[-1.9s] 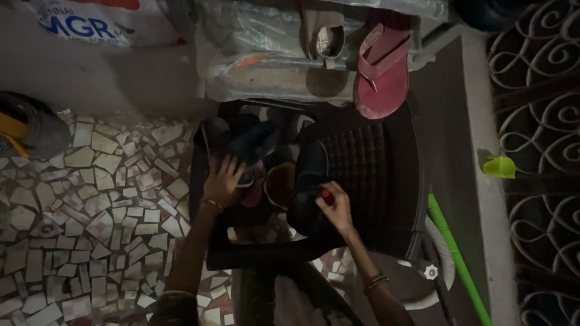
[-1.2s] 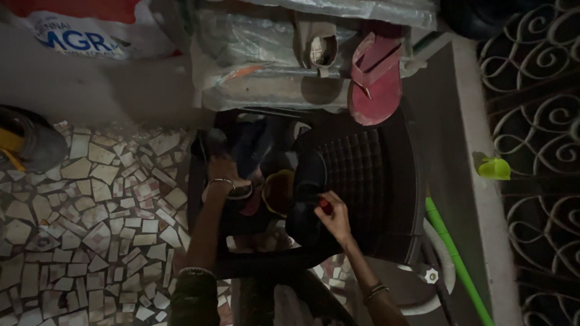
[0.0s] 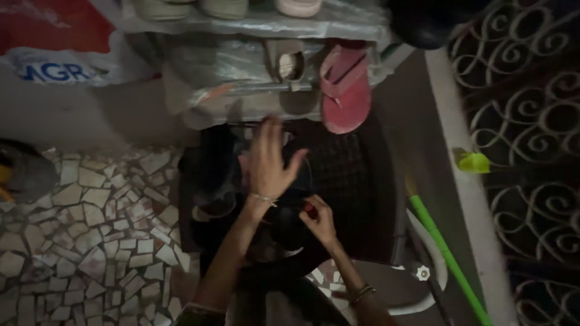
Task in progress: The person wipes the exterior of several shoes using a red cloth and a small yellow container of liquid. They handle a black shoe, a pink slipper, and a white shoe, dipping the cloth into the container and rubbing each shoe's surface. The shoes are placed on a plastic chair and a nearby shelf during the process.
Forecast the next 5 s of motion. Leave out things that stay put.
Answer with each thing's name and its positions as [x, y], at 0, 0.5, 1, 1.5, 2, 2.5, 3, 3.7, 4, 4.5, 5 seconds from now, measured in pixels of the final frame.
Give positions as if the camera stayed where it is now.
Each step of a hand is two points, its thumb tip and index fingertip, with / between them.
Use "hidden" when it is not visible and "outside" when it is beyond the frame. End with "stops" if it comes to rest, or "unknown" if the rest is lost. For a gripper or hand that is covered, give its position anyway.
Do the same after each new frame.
black strap shoe: [292, 208] [292, 208] [292, 208] [292, 208] [292, 208] [292, 208] [292, 208] [292, 208] [292, 208] [292, 208] [281, 159]
red cloth: [310, 210] [320, 211] [309, 210] [285, 209] [284, 205] [294, 201] [301, 204] [292, 208] [292, 208] [291, 204] [305, 197]
pink flip-flop: [345, 89] [331, 99] [230, 181] [216, 173] [210, 183] [195, 210] stops
small white shoe: [287, 62] [287, 62] [287, 62] [287, 62] [287, 62] [282, 65] [252, 96] [219, 184] [220, 186] [224, 191] [224, 191]
left hand: [301, 153]/[276, 124] [316, 143]/[325, 127] [229, 226]/[235, 211] [227, 202]/[225, 185] [227, 203]/[225, 182] [290, 85]/[290, 69] [250, 93]/[257, 85] [215, 203]/[217, 192] [221, 210]/[224, 192] [250, 198]/[250, 191] [283, 203]/[268, 178]
right hand: [302, 213]/[305, 201] [313, 214]/[315, 201] [302, 214]/[303, 202] [277, 214]/[276, 200] [277, 209]/[278, 195] [287, 205]/[288, 191] [295, 207]/[296, 194] [287, 213]/[285, 200] [285, 213]/[284, 200] [285, 208]/[285, 194] [297, 201]/[300, 188]

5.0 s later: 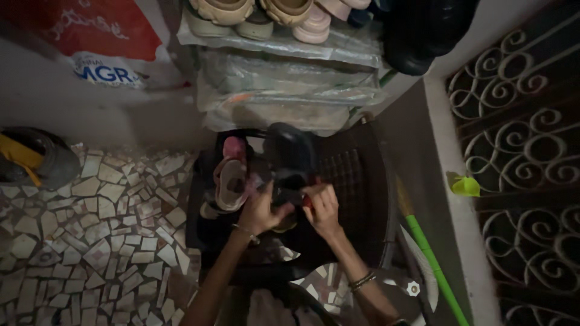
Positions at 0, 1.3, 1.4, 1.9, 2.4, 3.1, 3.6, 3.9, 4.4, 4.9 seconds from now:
black strap shoe: [290, 163] [287, 128] [283, 135] [293, 89] [285, 76] [274, 79] [269, 84] [259, 82] [262, 86] [268, 83]
red cloth: [309, 197] [304, 152] [303, 152] [309, 107] [308, 114] [281, 115] [274, 116] [280, 70] [284, 78] [297, 86]
left hand: [288, 202]/[277, 178] [261, 152]/[255, 135] [262, 150]/[254, 136] [291, 131]/[285, 114] [279, 112]/[278, 95] [270, 118]/[269, 99] [263, 120]/[259, 105] [265, 120]/[262, 107] [270, 122]/[267, 110] [279, 117]/[274, 106]
right hand: [301, 201]/[305, 188] [292, 154]/[297, 143] [288, 151]/[293, 144] [296, 98]/[302, 94] [314, 112]/[321, 102] [282, 144]/[275, 116] [280, 142]/[273, 113] [279, 95]/[280, 68] [282, 91]/[281, 72] [291, 97]/[296, 79]

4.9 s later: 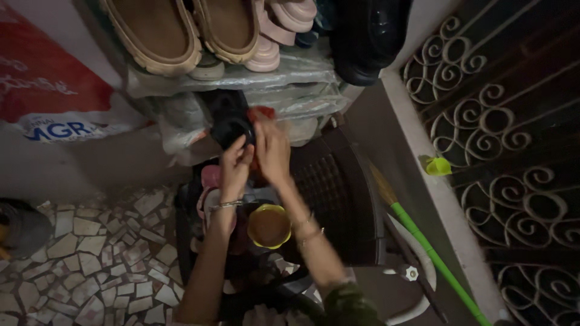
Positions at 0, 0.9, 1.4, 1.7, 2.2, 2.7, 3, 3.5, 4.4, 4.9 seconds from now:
black strap shoe: [231, 122] [240, 126] [230, 115] [227, 115] [231, 116] [229, 116] [234, 116] [235, 114] [211, 130] [209, 129]
red cloth: [261, 116] [276, 166] [256, 132] [249, 128] [263, 126] [267, 135] [285, 129] [290, 119] [283, 129] [274, 131]
left hand: [251, 144]/[245, 134] [248, 139]/[239, 128] [245, 144]/[243, 125] [248, 138]/[246, 123] [253, 135]/[245, 124] [257, 135]/[250, 124] [269, 125]/[265, 119] [263, 148]/[270, 136] [265, 136]/[268, 115] [259, 130]/[264, 109]
right hand: [258, 128]/[259, 109] [281, 185]/[270, 162] [267, 128]/[268, 113] [252, 127]/[251, 106] [266, 132]/[264, 118] [271, 136]/[272, 123] [281, 140]/[284, 125] [290, 120]/[296, 108] [279, 139]/[285, 125] [272, 138]/[276, 124]

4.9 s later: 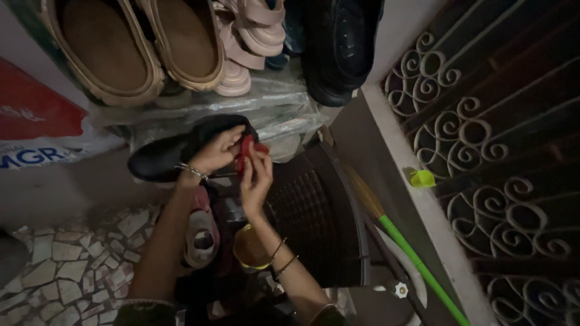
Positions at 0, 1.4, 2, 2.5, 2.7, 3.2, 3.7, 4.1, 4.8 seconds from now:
black strap shoe: [186, 149] [182, 151] [182, 147] [180, 146] [183, 147] [186, 146] [194, 147] [219, 166] [215, 167]
red cloth: [248, 151] [244, 142] [237, 156] [249, 136] [219, 157] [209, 167] [228, 163] [245, 136] [231, 150]
left hand: [237, 149]/[242, 127] [237, 130]/[239, 115] [221, 163]/[223, 125] [221, 131]/[224, 127] [218, 127]/[220, 125] [219, 122]/[219, 122] [225, 119]/[224, 119] [232, 121]/[223, 116] [225, 119]/[225, 119]
right hand: [247, 159]/[250, 144] [243, 146]/[247, 142] [241, 151]/[241, 143] [249, 137]/[256, 125] [217, 159]/[221, 151] [208, 168]/[213, 158] [228, 163]/[229, 153] [245, 134]/[246, 125] [235, 168]/[231, 158]

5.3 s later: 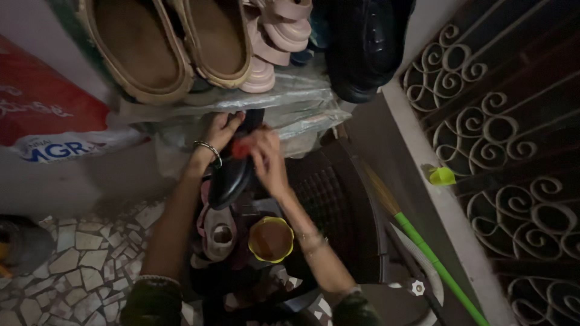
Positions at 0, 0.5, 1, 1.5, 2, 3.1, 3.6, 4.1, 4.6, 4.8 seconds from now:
black strap shoe: [232, 163] [234, 163] [235, 162] [235, 160] [242, 163] [251, 146] [251, 150] stops
red cloth: [245, 145] [240, 154] [243, 136] [257, 116] [264, 136] [264, 171] [271, 179] [284, 174] [270, 166] [274, 145]
left hand: [242, 114]/[242, 116] [239, 113]/[239, 110] [237, 113]/[238, 110] [236, 122]/[237, 122] [253, 134]/[240, 121] [257, 129]/[250, 135] [254, 122]/[246, 131] [252, 119]/[248, 129] [253, 121]/[239, 132] [256, 123]/[241, 127]
right hand: [254, 149]/[253, 137] [248, 158]/[240, 151] [254, 141]/[248, 132] [263, 115]/[266, 107] [268, 137]/[266, 127] [266, 185]/[260, 172] [275, 199]/[265, 189] [291, 198]/[281, 188] [273, 186]/[260, 173] [283, 153]/[276, 140]

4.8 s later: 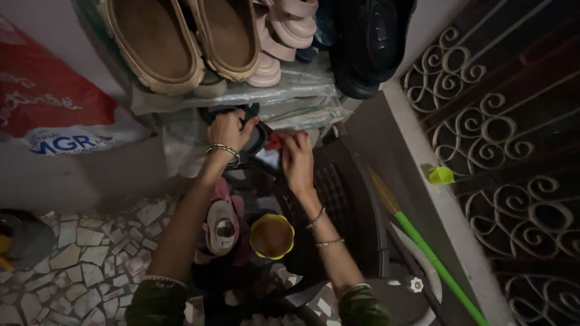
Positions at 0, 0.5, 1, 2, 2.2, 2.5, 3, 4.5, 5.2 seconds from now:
black strap shoe: [257, 145] [261, 144] [262, 140] [255, 130] [252, 132] [255, 129] [254, 128] [252, 140] [257, 141]
red cloth: [276, 140] [279, 148] [292, 163] [267, 131] [274, 125] [241, 160] [237, 160] [274, 160] [247, 148]
left hand: [259, 119]/[243, 123] [256, 121]/[243, 120] [253, 112]/[242, 125] [251, 119]/[238, 129] [250, 119]/[238, 130] [249, 121]/[241, 130] [246, 124]/[243, 135] [245, 151]/[240, 139] [247, 164]/[248, 144]
right hand: [285, 149]/[279, 135] [288, 151]/[283, 140] [299, 178]/[290, 168] [271, 136]/[275, 127] [272, 130]/[277, 125] [247, 170]/[245, 158] [242, 167]/[242, 155] [283, 164]/[281, 148] [255, 155]/[253, 145]

